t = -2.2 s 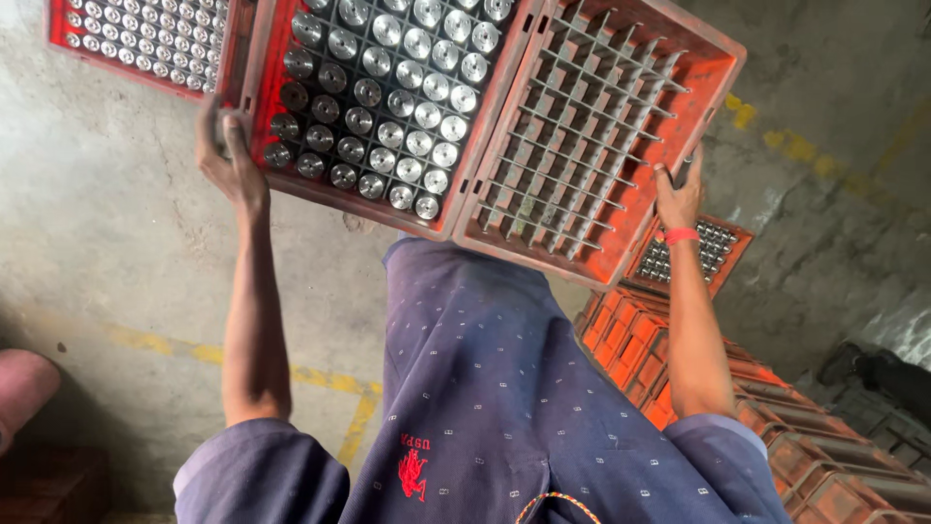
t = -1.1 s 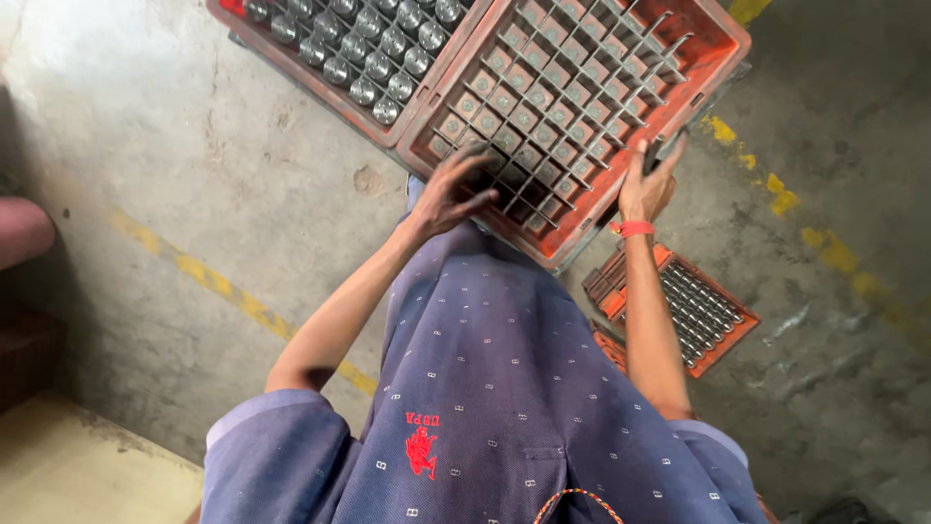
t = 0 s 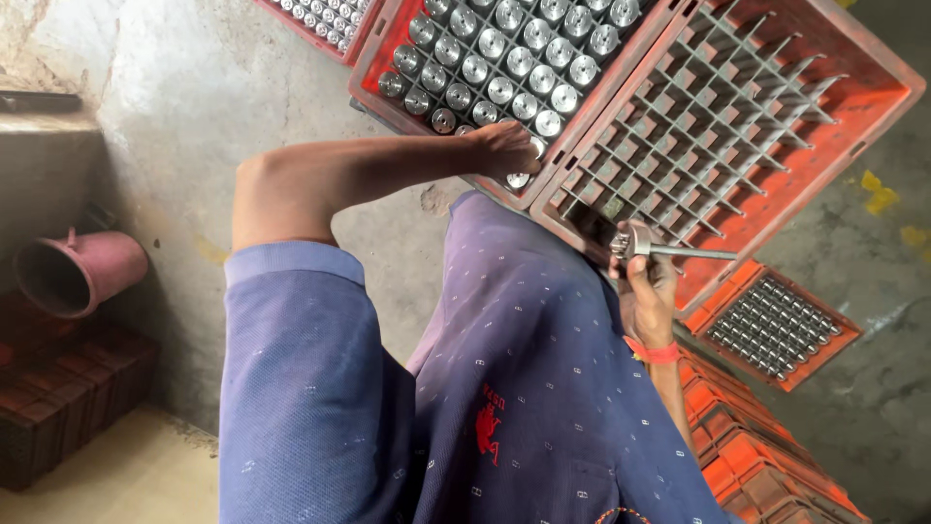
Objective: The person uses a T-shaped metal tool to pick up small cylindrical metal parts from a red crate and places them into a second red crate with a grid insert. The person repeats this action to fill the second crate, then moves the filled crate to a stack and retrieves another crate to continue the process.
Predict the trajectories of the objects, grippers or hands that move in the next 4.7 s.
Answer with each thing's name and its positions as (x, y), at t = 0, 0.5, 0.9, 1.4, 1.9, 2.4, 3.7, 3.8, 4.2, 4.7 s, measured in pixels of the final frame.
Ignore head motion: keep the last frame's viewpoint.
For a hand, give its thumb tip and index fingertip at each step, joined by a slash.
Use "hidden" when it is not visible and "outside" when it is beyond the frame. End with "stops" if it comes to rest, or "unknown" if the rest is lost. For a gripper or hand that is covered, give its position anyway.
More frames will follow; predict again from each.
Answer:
T-shaped metal tool with pronged head: (652, 246) (667, 264) (678, 256) (664, 269) (685, 242) (654, 263) (678, 261) (670, 267) (685, 245) (661, 255)
cylindrical metal part: (532, 147) (548, 156) (593, 247) (622, 276) (591, 239) (562, 205) stops
cylindrical metal part: (516, 178) hidden hidden hidden hidden (519, 151) (615, 263) (613, 266) (580, 227) (581, 220)
left hand: (526, 173)/(521, 165) (537, 180)/(556, 150) (594, 260)/(583, 247) (618, 295)/(622, 262) (534, 214)/(550, 204) (507, 166)/(515, 134) (619, 277)/(620, 252) (615, 285)/(621, 255) (586, 234)/(578, 214) (553, 237)/(569, 227)
right hand: (638, 258)/(636, 224) (638, 270)/(654, 236) (643, 282)/(663, 232) (630, 297)/(643, 249) (659, 255)/(671, 230) (627, 268)/(643, 248) (641, 282)/(660, 247) (632, 287)/(653, 251) (657, 259)/(672, 232) (637, 264)/(649, 245)

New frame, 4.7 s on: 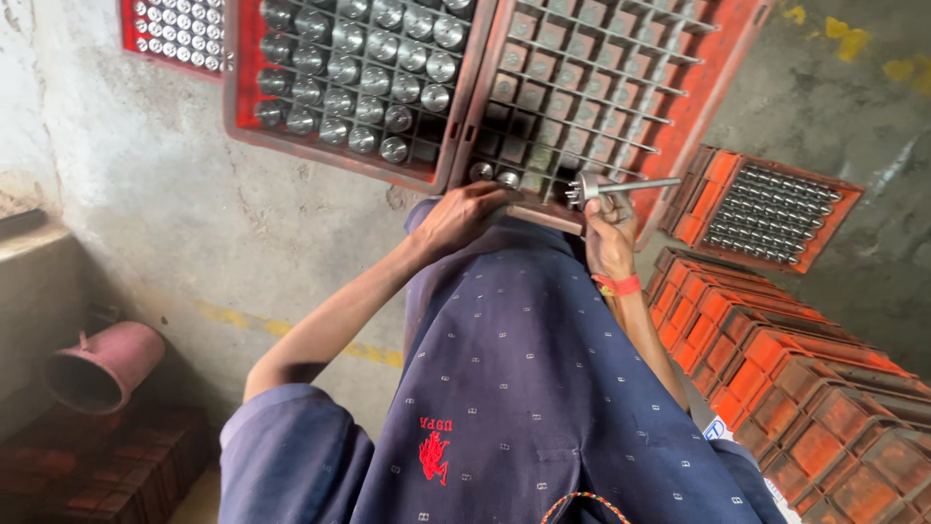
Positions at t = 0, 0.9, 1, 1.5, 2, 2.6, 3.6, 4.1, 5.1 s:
T-shaped metal tool with pronged head: (611, 186) (584, 184) (579, 178) (612, 202) (652, 169) (621, 192) (611, 177) (621, 202) (619, 188)
cylindrical metal part: (393, 148) (381, 120) (445, 149) (555, 222) (539, 191) stops
cylindrical metal part: hidden hidden hidden hidden hidden (394, 149) (536, 207) (572, 227) (565, 196)
left hand: (493, 206)/(506, 190) (432, 133)/(410, 122) (477, 152)/(469, 159) (555, 230)/(550, 212) (533, 211)/(533, 170) (399, 145)/(395, 138) (545, 212)/(531, 186) (582, 245)/(572, 216) (377, 137)/(357, 103)
right hand: (590, 203)/(598, 180) (561, 208)/(567, 178) (553, 204)/(559, 172) (584, 232)/(590, 192) (621, 189)/(632, 166) (598, 207)/(605, 182) (586, 209)/(594, 170) (600, 233)/(604, 195) (597, 205)/(605, 181)

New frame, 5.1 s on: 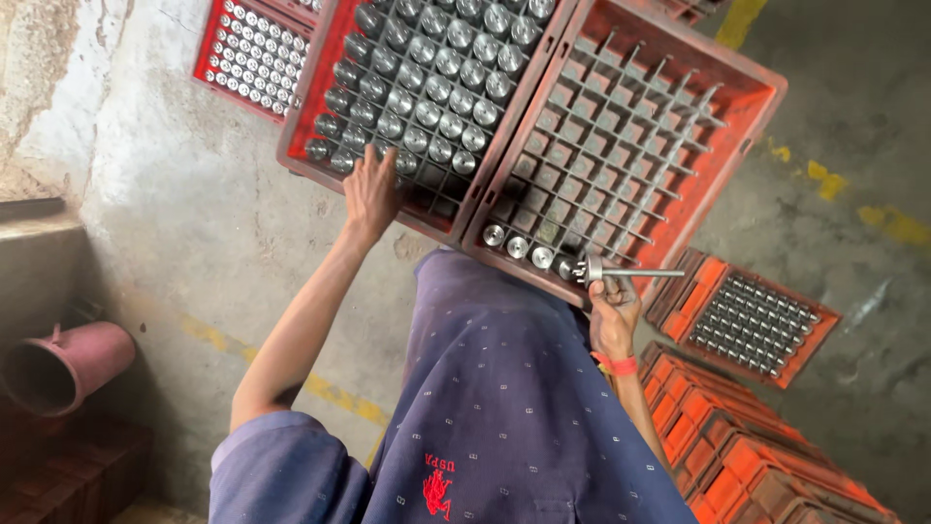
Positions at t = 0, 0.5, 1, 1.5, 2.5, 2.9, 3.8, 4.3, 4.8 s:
T-shaped metal tool with pronged head: (614, 271) (603, 269) (625, 279) (645, 287) (629, 278) (622, 275) (594, 264) (645, 288) (670, 296)
cylindrical metal part: (406, 164) (377, 187) (567, 291) (593, 293) (583, 280) stops
cylindrical metal part: hidden hidden hidden hidden hidden (397, 185) (535, 275) (576, 302) (610, 292)
left hand: (403, 188)/(392, 156) (398, 202)/(376, 171) (564, 299)/(560, 277) (584, 301)/(585, 277) (541, 280)/(547, 275) (399, 195)/(389, 176) (535, 287)/(535, 260) (578, 324)/(576, 286) (544, 285)/(548, 275)
right hand: (593, 283)/(602, 262) (582, 281)/(589, 257) (600, 302)/(607, 271) (618, 303)/(626, 275) (604, 291)/(617, 267) (598, 283)/(609, 265) (570, 286)/(579, 257) (617, 307)/(627, 280) (642, 308)/(657, 291)

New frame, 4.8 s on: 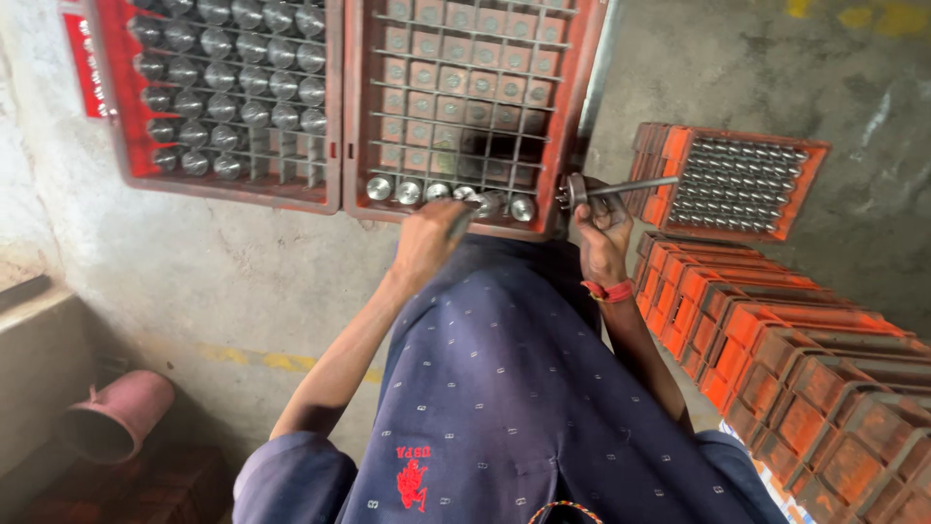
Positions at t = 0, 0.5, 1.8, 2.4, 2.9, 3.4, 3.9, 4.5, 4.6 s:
T-shaped metal tool with pronged head: (601, 189) (554, 184) (511, 190) (565, 179) (571, 184) (516, 170) (489, 176) (513, 190) (535, 174)
cylindrical metal part: hidden (251, 148) (467, 223) (390, 162) (393, 161) (382, 160) stops
cylindrical metal part: hidden hidden (230, 168) (230, 168) (230, 168) (245, 162) (319, 158) (467, 219) (451, 207)
left hand: (463, 221)/(464, 209) (259, 150)/(227, 128) (480, 244)/(469, 212) (423, 192)/(419, 170) (416, 186)/(392, 163) (274, 168)/(243, 157) (361, 170)/(361, 158) (481, 236)/(471, 203) (468, 223)/(450, 186)
right hand: (577, 211)/(587, 188) (532, 199)/(542, 181) (498, 224)/(496, 192) (538, 193)/(547, 176) (546, 197)/(557, 176) (494, 187)/(505, 174) (467, 202)/(474, 172) (495, 219)/(498, 186) (513, 198)/(519, 169)

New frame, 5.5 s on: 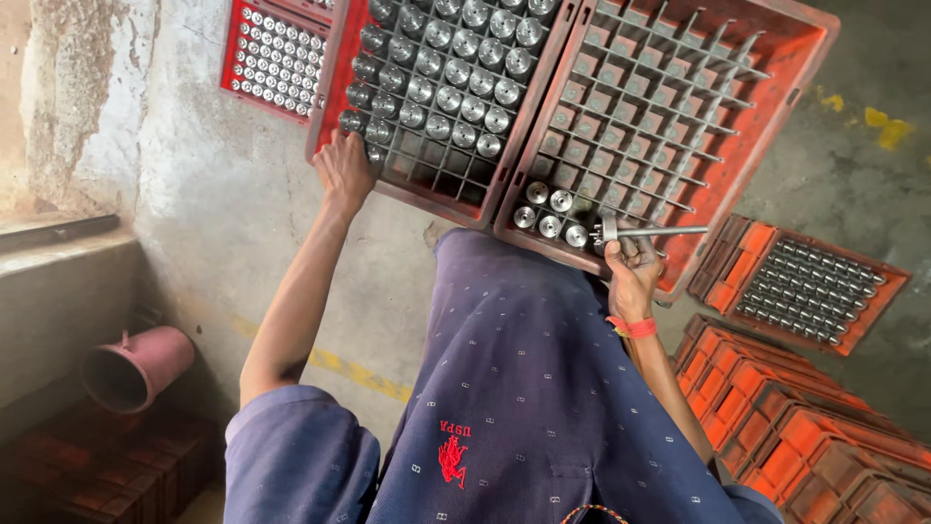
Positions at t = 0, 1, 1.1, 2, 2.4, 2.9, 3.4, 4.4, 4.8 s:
T-shaped metal tool with pronged head: (633, 231) (635, 253) (635, 259) (662, 248) (628, 228) (609, 225) (631, 256) (661, 244) (640, 241)
cylindrical metal part: (372, 154) (588, 257) (592, 266) (586, 213) stops
cylindrical metal part: hidden hidden hidden hidden (353, 124) (484, 195) (592, 269) (612, 221) (612, 221)
left hand: (376, 163)/(356, 148) (584, 273)/(586, 246) (591, 280)/(591, 249) (391, 175)/(397, 150) (358, 129)/(339, 106) (495, 200)/(495, 190) (592, 287)/(586, 265) (359, 155)/(340, 140) (340, 152)/(310, 130)
right hand: (610, 243)/(622, 223) (606, 272)/(619, 239) (605, 278)/(619, 244) (634, 255)/(647, 234) (605, 242)/(618, 220) (584, 245)/(595, 217) (604, 281)/(614, 247) (633, 253)/(644, 234) (616, 255)/(626, 233)

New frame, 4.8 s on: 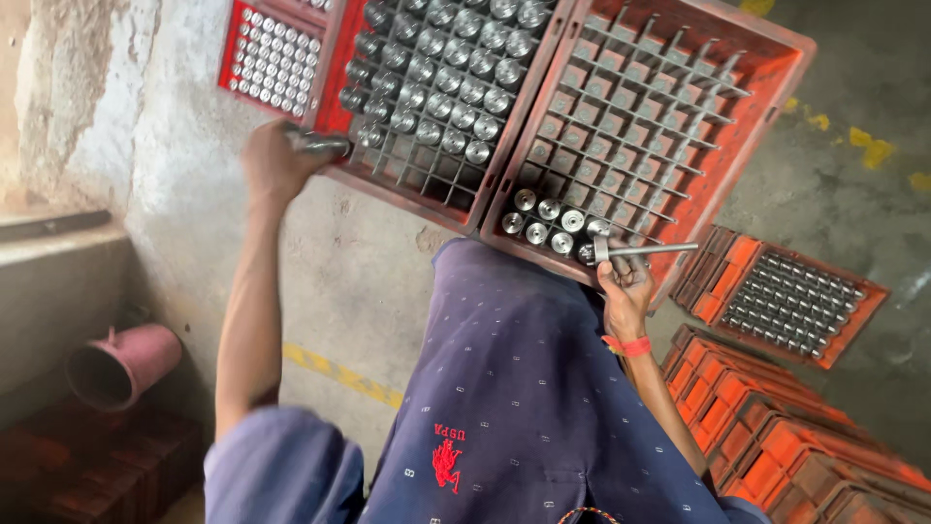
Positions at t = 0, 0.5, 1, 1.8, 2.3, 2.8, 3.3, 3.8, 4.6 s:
T-shaped metal tool with pronged head: (626, 250) (622, 236) (647, 280) (684, 271) (635, 248) (602, 239) (627, 263) (734, 255) (657, 259)
cylindrical metal part: (323, 144) (556, 240) (621, 288) (623, 239) stops
cylindrical metal part: hidden hidden (373, 135) (373, 135) (372, 133) (417, 161) (587, 271) (649, 255) hidden
left hand: (333, 153)/(304, 131) (564, 247)/(557, 230) (619, 309)/(607, 284) (525, 238)/(537, 223) (384, 141)/(363, 116) (448, 168)/(438, 167) (576, 287)/(576, 259) (611, 280)/(642, 256) (472, 168)/(467, 134)
right hand: (602, 263)/(613, 241) (595, 259)/(607, 233) (618, 300)/(627, 270) (654, 288)/(670, 264) (615, 261)/(622, 239) (576, 259)/(582, 233) (598, 284)/(609, 251) (695, 264)/(716, 242) (630, 268)/(643, 250)

